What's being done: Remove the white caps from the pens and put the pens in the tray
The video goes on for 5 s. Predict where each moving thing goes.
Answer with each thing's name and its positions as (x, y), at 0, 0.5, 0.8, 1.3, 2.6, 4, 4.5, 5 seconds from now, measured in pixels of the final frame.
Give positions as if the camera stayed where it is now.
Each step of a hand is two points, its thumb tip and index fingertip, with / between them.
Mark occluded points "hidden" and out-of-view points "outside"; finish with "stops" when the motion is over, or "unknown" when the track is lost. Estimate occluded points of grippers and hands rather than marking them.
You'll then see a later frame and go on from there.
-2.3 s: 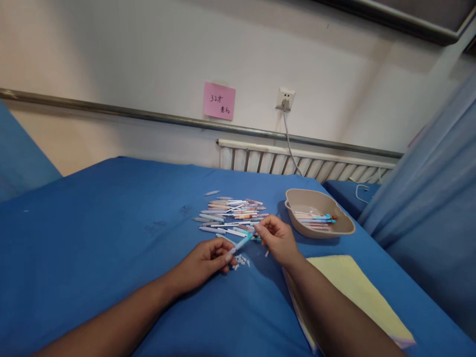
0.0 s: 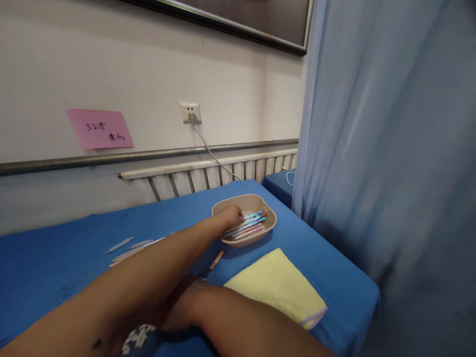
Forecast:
pale blue pen barrel: (129, 323) (129, 323) (129, 323) (129, 323) (129, 323) (129, 323) outside outside
left hand: (244, 220)/(243, 216) (244, 220)/(242, 216) (244, 219)/(242, 215) (246, 215)/(245, 212) (116, 302)/(128, 297) (115, 341)/(134, 325) outside outside
right hand: (140, 323)/(121, 306) (143, 325)/(134, 307) (146, 326)/(137, 309) (141, 321)/(123, 316) (157, 300)/(161, 307) (167, 310)/(165, 305) (174, 305)/(172, 304) (180, 303)/(175, 303)

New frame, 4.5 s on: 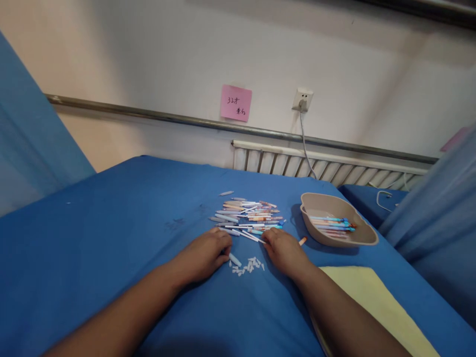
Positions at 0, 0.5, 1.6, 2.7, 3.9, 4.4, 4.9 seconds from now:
pale blue pen barrel: (234, 260) (227, 251) (226, 231) (242, 254) (228, 233) (228, 229) (226, 229)
white pen refill with dark tip: hidden (258, 238) (255, 234) (256, 251) (264, 233) (254, 243) (250, 248)
left hand: (230, 255)/(229, 258) (223, 252)/(225, 254) (227, 234)/(227, 235) (245, 259)/(244, 259) (230, 241)/(230, 242) (230, 236)/(228, 236) (227, 237)/(227, 238)
right hand: (267, 244)/(263, 242) (271, 245)/(265, 243) (271, 233)/(269, 239) (259, 245)/(261, 250) (275, 237)/(274, 238) (272, 242)/(271, 243) (269, 246)/(268, 248)

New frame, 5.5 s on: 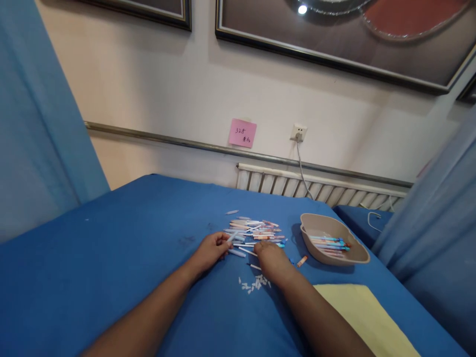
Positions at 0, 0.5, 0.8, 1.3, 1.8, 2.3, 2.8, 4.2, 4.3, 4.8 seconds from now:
pale blue pen barrel: (231, 238) (226, 230) (228, 231) (225, 238) (224, 238) (224, 237) (224, 234) hidden hidden (248, 255)
white pen refill: (248, 251) (245, 248) (248, 247) (250, 242) (250, 242) (250, 241) (246, 247) stops
left hand: (235, 243)/(233, 244) (230, 236)/(227, 235) (231, 238)/(229, 236) (230, 242)/(233, 239) (229, 241)/(232, 237) (231, 240)/(231, 238) (237, 238)/(234, 242) (229, 235)/(224, 247) (230, 236)/(226, 246) (248, 258)/(247, 262)
right hand: (265, 259)/(257, 255) (257, 254)/(250, 251) (259, 255)/(253, 254) (262, 252)/(257, 249) (263, 252)/(258, 248) (263, 251)/(257, 248) (258, 256)/(253, 254) (258, 255)/(253, 253) (259, 254)/(253, 252) (256, 248)/(257, 245)

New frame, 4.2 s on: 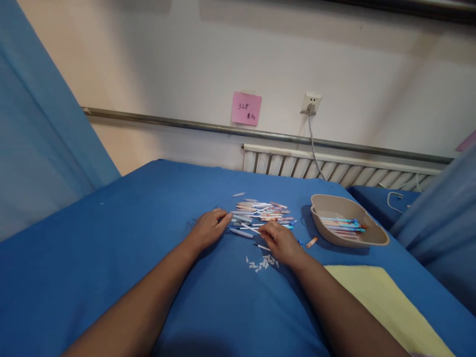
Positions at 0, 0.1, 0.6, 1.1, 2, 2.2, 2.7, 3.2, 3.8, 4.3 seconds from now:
pale blue pen barrel: hidden hidden (253, 236) (254, 234) (244, 236) stops
white pen refill: (251, 228) (251, 228) (253, 227) (262, 228) (252, 219) (250, 219) (250, 217) (249, 217) (249, 216) (252, 219)
turquoise upper pen barrel: hidden hidden hidden hidden (271, 232) (271, 232) (271, 232) (271, 232) (270, 236) (275, 222)
left hand: (233, 216)/(228, 228) (234, 217)/(230, 227) (252, 238)/(251, 242) (256, 239)/(253, 242) (251, 230)/(251, 231) (250, 228)/(251, 230) (249, 227)/(250, 228) (246, 226)/(249, 227) (247, 227)/(249, 227) (251, 229)/(250, 229)
right hand: (263, 236)/(257, 234) (264, 234)/(257, 233) (261, 229)/(261, 226) (272, 218)/(263, 222) (283, 229)/(279, 227) (276, 235)/(269, 232) (282, 228)/(278, 225) (280, 232)/(276, 230) (275, 240)/(270, 235) (277, 228)/(273, 225)

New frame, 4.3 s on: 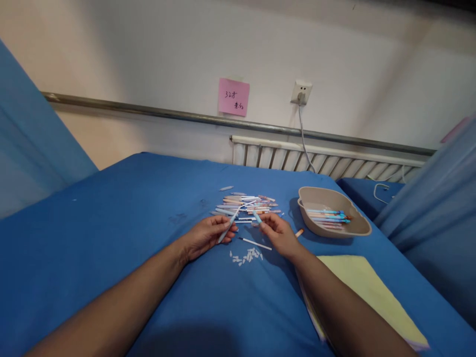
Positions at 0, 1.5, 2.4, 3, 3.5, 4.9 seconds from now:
pale blue pen barrel: (225, 233) (238, 232) (242, 236) (235, 230) (241, 231) (243, 239)
white pen refill: (235, 215) (247, 229) hidden hidden hidden hidden
turquoise upper pen barrel: (257, 218) (260, 227) (257, 232) (257, 231) (258, 232) (254, 237)
left hand: (233, 225)/(233, 225) (241, 236)/(240, 237) (243, 239)/(242, 242) (241, 232)/(237, 228) (237, 225)/(237, 231) (242, 244)/(245, 243)
right hand: (260, 224)/(257, 221) (260, 227)/(258, 227) (255, 236)/(251, 234) (255, 234)/(251, 233) (256, 234)/(251, 233) (247, 244)/(245, 238)

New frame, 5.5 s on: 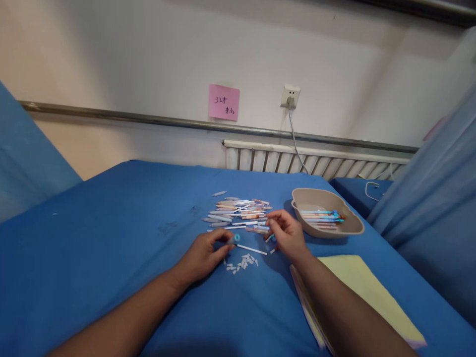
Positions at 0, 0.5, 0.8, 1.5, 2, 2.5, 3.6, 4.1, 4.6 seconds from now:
pale blue pen barrel: (231, 240) (226, 236) (223, 239) (220, 245) (238, 245) stops
turquoise upper pen barrel: (237, 238) (235, 215) (231, 214) (229, 219) (247, 236) stops
orange-brown pen topper: hidden (268, 237) (268, 236) (267, 238) (259, 224) (256, 231) stops
left hand: (234, 246)/(235, 245) (230, 235)/(236, 233) (226, 235)/(234, 232) (226, 230)/(232, 231) (242, 248)/(243, 250) (243, 250)/(242, 252) stops
right hand: (270, 220)/(267, 217) (274, 237)/(276, 238) (271, 241)/(273, 239) (273, 252)/(273, 250) (262, 224)/(262, 221) (257, 233)/(258, 228) (266, 226)/(254, 227) (257, 230)/(256, 235) (268, 225)/(254, 226)

